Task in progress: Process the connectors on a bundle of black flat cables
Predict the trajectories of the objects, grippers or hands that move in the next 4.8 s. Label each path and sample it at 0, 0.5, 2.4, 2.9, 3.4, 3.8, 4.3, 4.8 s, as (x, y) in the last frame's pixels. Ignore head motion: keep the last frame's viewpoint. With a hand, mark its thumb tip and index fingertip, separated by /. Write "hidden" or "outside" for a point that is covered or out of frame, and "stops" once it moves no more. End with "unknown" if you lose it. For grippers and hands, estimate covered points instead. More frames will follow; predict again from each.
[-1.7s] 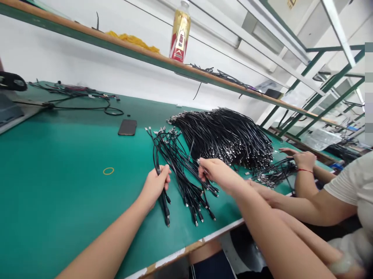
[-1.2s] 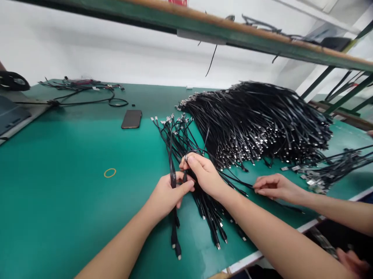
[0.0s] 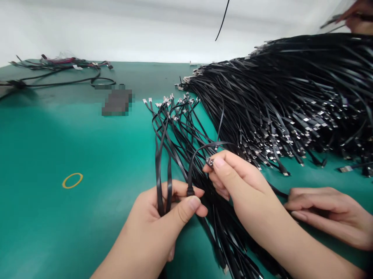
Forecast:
bunch of three black flat cables: (165, 186) (165, 184) hidden hidden (158, 179) (159, 178) (161, 179) (162, 178)
small metal nail clipper: (211, 163) (209, 168) (210, 219) (210, 214) (211, 209) (211, 205) (204, 179) (204, 182)
right hand: (217, 160)/(206, 173) (217, 171)/(205, 178) (213, 219)/(208, 201) unknown

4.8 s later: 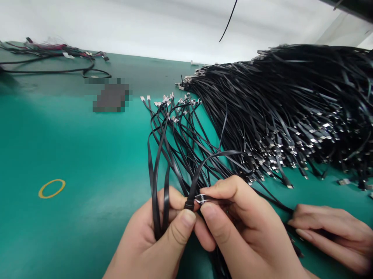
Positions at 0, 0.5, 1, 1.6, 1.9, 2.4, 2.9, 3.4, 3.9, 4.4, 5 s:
small metal nail clipper: (209, 200) (210, 201) (210, 201) (209, 202) (213, 189) (213, 198) (210, 202) (210, 204) (209, 206) (209, 206) (229, 187)
left hand: (200, 207)/(190, 233) (202, 204)/(194, 232) (204, 204)/(199, 232) (204, 204)/(198, 235) (201, 206)/(198, 234) (202, 204)/(196, 226) (206, 203)/(197, 223) (205, 204)/(196, 226) (206, 204)/(195, 228) (204, 205)/(195, 225) (203, 203)/(193, 223)
right hand: (205, 207)/(200, 195) (206, 208)/(199, 200) (204, 206)/(199, 200) (205, 205)/(198, 205) (207, 193)/(202, 186) (212, 201)/(206, 189) (208, 207)/(206, 197) (209, 211)/(204, 203) (207, 213)/(198, 207) (207, 211)/(201, 215) (223, 195)/(223, 181)

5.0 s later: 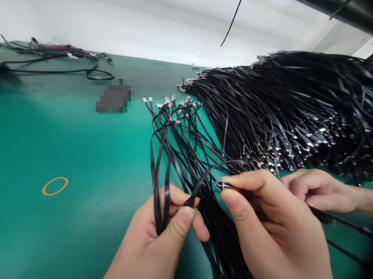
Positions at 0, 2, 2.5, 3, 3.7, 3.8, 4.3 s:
bunch of three black flat cables: (163, 194) (164, 241) outside outside (130, 228) (127, 233) (120, 237)
small metal nail clipper: (228, 187) hidden hidden hidden outside outside (197, 266)
left hand: (203, 201)/(193, 220) (223, 274)/(167, 276) unknown
right hand: (223, 194)/(222, 181) outside outside unknown

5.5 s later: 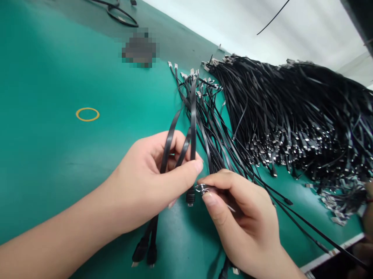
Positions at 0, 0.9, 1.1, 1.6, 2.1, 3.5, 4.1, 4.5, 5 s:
small metal nail clipper: (210, 191) (207, 185) (207, 185) (205, 184) (204, 184) (211, 174) (201, 182) stops
left hand: (204, 163)/(192, 171) (201, 159)/(187, 170) (200, 161)/(186, 170) (199, 160)/(185, 170) (199, 161)/(186, 171) (196, 160)/(187, 172) (192, 164)/(184, 171) stops
right hand: (204, 197)/(200, 193) (200, 191)/(198, 190) (201, 192)/(198, 190) (200, 191)/(198, 193) (197, 192)/(196, 191) (211, 182)/(202, 176) (197, 187)/(191, 182) stops

